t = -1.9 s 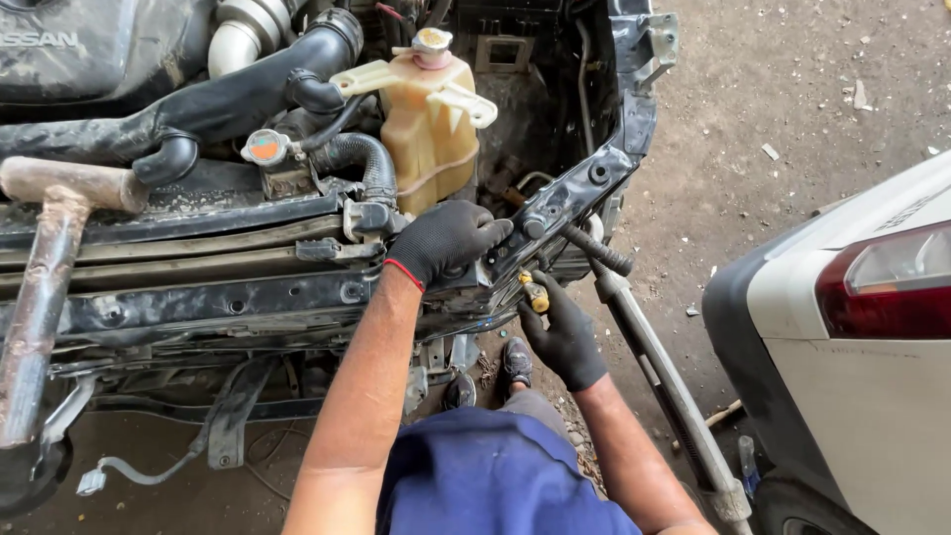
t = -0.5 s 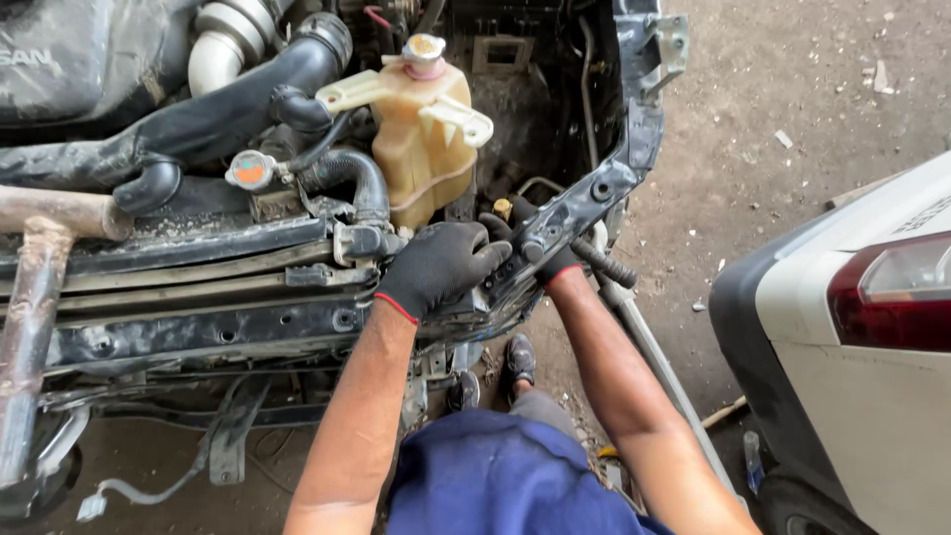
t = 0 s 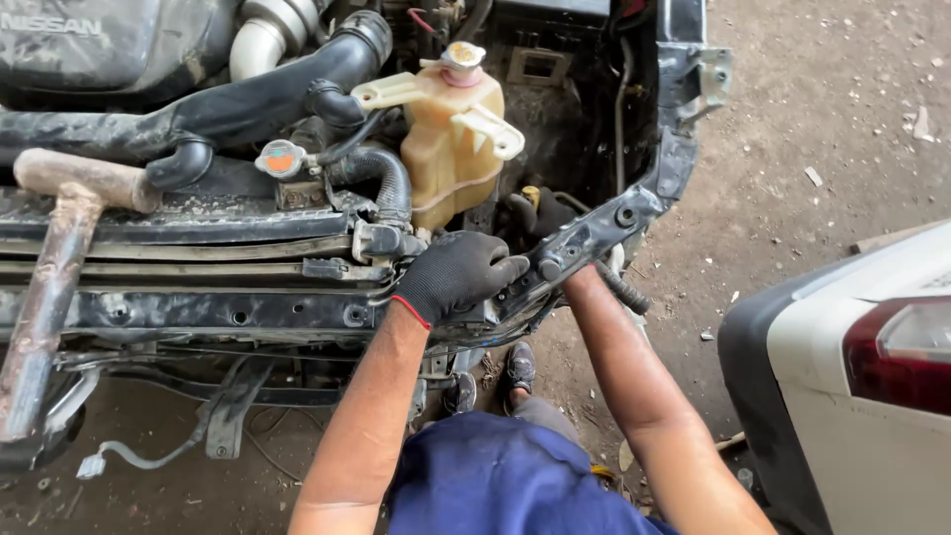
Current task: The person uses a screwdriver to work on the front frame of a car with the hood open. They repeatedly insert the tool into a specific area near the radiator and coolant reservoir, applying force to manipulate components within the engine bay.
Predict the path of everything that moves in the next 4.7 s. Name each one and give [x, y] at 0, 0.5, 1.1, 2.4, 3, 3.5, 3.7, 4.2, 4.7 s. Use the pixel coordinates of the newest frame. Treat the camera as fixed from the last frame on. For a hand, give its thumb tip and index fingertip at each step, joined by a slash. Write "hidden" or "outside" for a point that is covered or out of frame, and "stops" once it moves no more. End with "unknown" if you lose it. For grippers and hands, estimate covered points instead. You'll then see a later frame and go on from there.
yellow-handled screwdriver: [530, 196] [511, 167] [535, 178] [557, 317] [548, 316] [546, 321] [546, 307] [532, 294] [521, 225]
left hand: [524, 263]/[493, 270] [518, 252]/[494, 261] [515, 261]/[491, 268] [538, 260]/[513, 267] [537, 258]/[508, 269] [537, 259]/[507, 272] [532, 263]/[505, 272] [532, 256]/[506, 270] [533, 254]/[508, 259]
right hand: [513, 199]/[522, 202] [505, 165]/[507, 174] [537, 166]/[536, 177] [582, 341]/[567, 329] [570, 343]/[554, 327] [543, 343]/[533, 328] [536, 313]/[564, 275] [518, 307]/[538, 271] [528, 234]/[518, 228]

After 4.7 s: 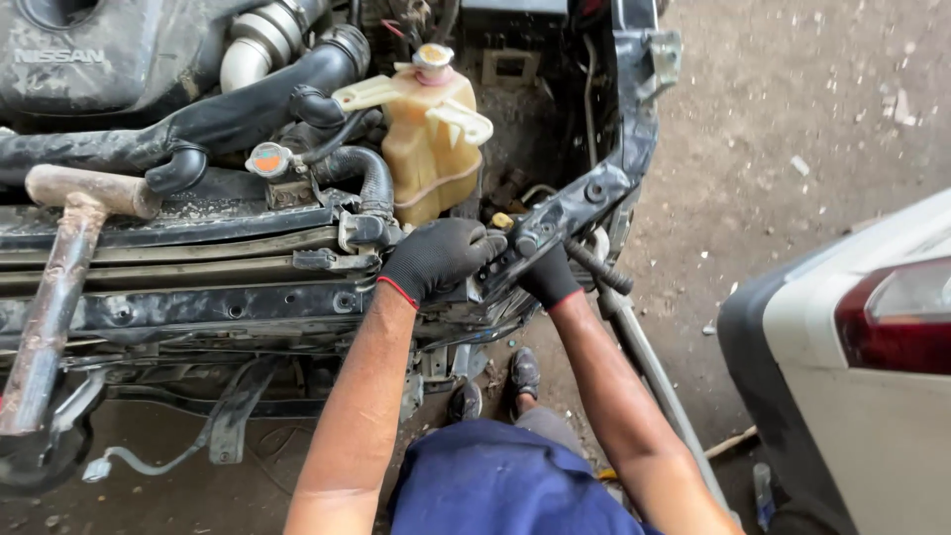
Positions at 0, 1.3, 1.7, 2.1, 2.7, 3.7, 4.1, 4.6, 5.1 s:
yellow-handled screwdriver: [502, 221] hidden [565, 313] [561, 321] [543, 310] [526, 286] [542, 292] [540, 279] [545, 286]
left hand: [502, 235]/[482, 244] [501, 240]/[476, 261] [505, 245]/[482, 265] [522, 236]/[508, 263] [523, 242]/[501, 255] [507, 246]/[497, 251] [516, 249]/[483, 268] [516, 244]/[490, 261] [512, 241]/[479, 264]
right hand: [509, 229]/[500, 225] [512, 211]/[516, 220] [606, 317]/[586, 315] [596, 344]/[577, 332] [572, 339]/[556, 323] [512, 299]/[524, 271] [538, 308]/[543, 280] [524, 285]/[533, 266] [529, 288]/[538, 270]

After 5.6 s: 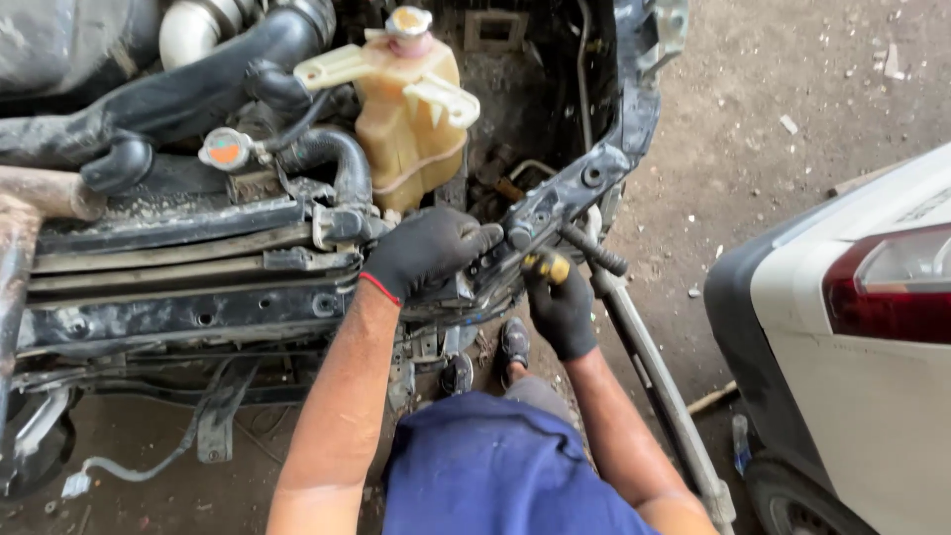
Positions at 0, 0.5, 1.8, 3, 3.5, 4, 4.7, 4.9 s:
yellow-handled screwdriver: [544, 265] hidden [525, 308] [527, 259] [501, 186] [494, 195] [565, 293] [572, 303]
right hand: [533, 274]/[540, 255] [536, 229]/[540, 208] [510, 309]/[514, 289] [506, 265]/[519, 251] [503, 216]/[503, 208] [496, 212]/[490, 204] [566, 286]/[551, 280] [588, 304]/[570, 288]

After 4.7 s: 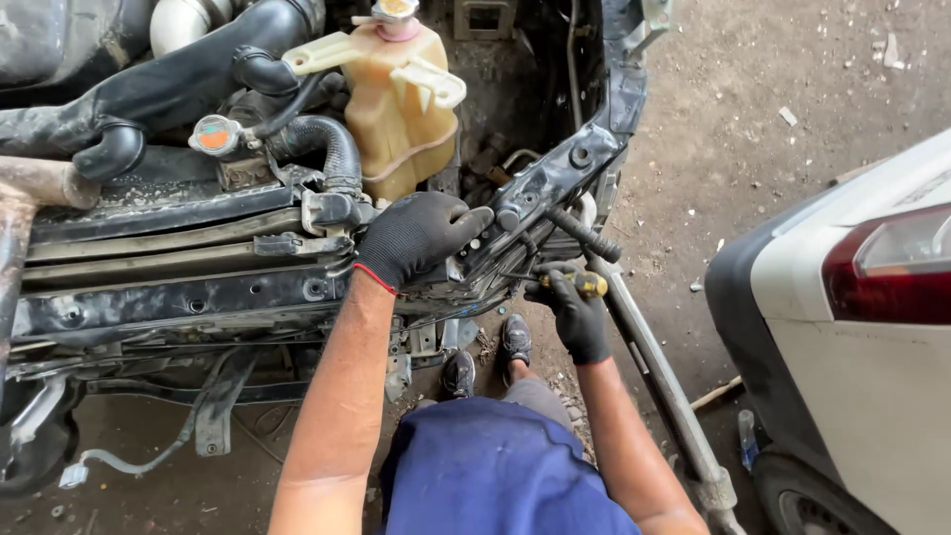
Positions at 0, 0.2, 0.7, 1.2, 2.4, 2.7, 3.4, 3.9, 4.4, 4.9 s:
yellow-handled screwdriver: [557, 281] [565, 290] [549, 255] [552, 215] [534, 309] [534, 291] [522, 289] [516, 298] [495, 273] [488, 225]
left hand: [490, 220]/[458, 240] [493, 218]/[464, 237] [488, 221]/[461, 241] [483, 223]/[455, 241] [489, 219]/[460, 238] [486, 220]/[453, 240] [485, 218]/[456, 239] [478, 221]/[448, 240] stops
right hand: [558, 273]/[544, 268] [581, 291]/[562, 276] [519, 247]/[518, 238] [523, 220]/[524, 214] [522, 335]/[531, 290] [542, 316]/[538, 283] [524, 305]/[517, 287] [518, 282]/[510, 263] [483, 266]/[474, 254] [493, 238]/[498, 232]

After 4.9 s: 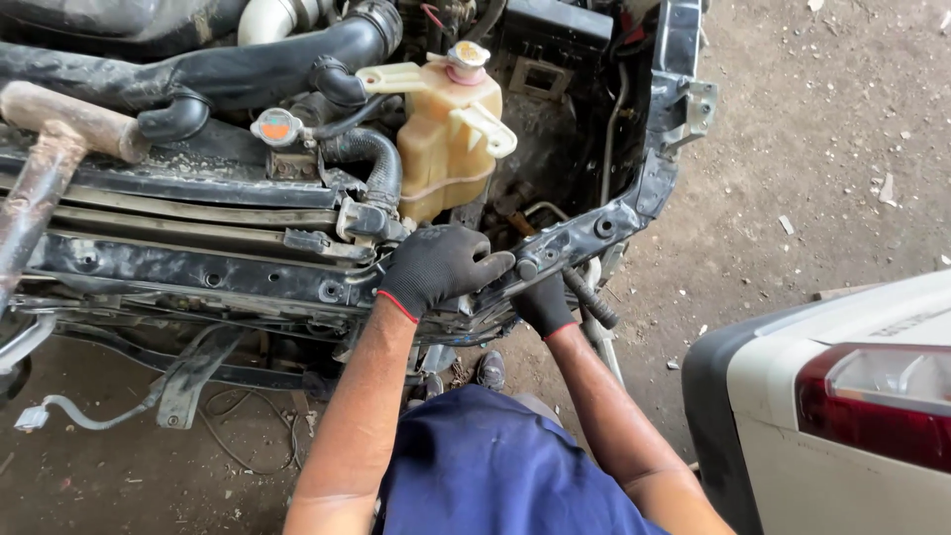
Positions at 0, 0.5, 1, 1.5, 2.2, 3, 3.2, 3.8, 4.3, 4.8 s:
yellow-handled screwdriver: [509, 258] [511, 216] [510, 191] [536, 308] [517, 362] [522, 342] [523, 345] [530, 349] [525, 351] [518, 355]
left hand: [513, 260]/[476, 264] [515, 259]/[478, 265] [517, 254]/[482, 265] [517, 253]/[488, 264] [530, 266]/[500, 274] [531, 263]/[508, 271] [530, 264]/[502, 272] [523, 265]/[494, 274] [522, 259]/[496, 267] [530, 290]/[516, 265]
right hand: [507, 269]/[513, 265] [507, 226]/[492, 219] [503, 214]/[511, 222] [522, 327]/[526, 324] [510, 396]/[508, 387] [524, 348]/[523, 344] [526, 349]/[523, 341] [532, 365]/[522, 333] [529, 365]/[518, 345] [527, 360]/[519, 327]

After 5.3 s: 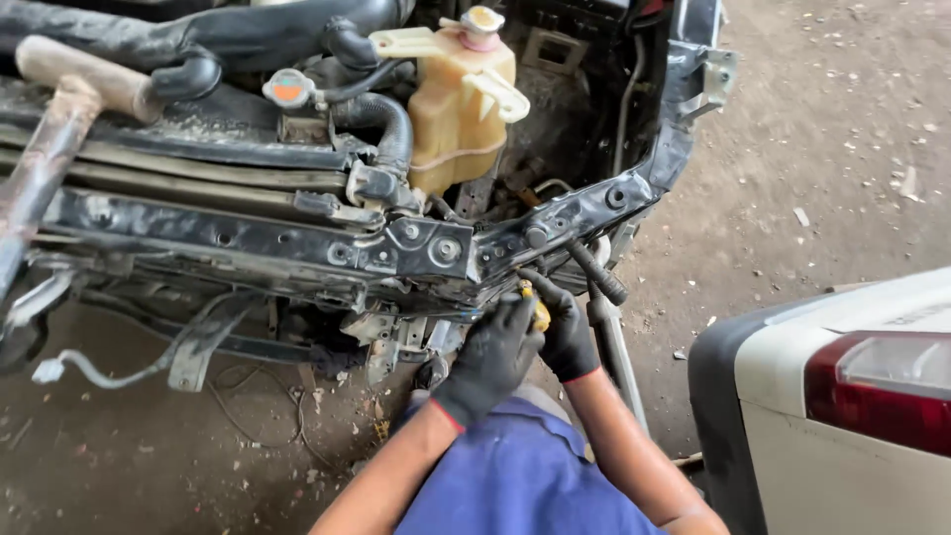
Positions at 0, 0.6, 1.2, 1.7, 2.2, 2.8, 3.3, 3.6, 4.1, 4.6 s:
yellow-handled screwdriver: [532, 305] [542, 301] [542, 267] [526, 191] [510, 179] [529, 155] [520, 187] [525, 168] [543, 159] [516, 146]
left hand: [540, 348]/[532, 303] [555, 318]/[540, 272] [557, 282]/[540, 244] [556, 248]/[546, 222] [583, 286]/[564, 243] [691, 485]/[688, 426] [565, 375]/[554, 326] [502, 230]/[467, 184] [497, 220]/[461, 192] [494, 220]/[456, 194]
right hand: [538, 297]/[521, 274] [530, 307]/[526, 264] [527, 276]/[524, 256] [518, 248]/[519, 233] [535, 227]/[536, 214] [503, 231]/[505, 219] [520, 225]/[528, 218] [550, 228]/[560, 225] [551, 233]/[560, 234] [504, 182]/[511, 186]

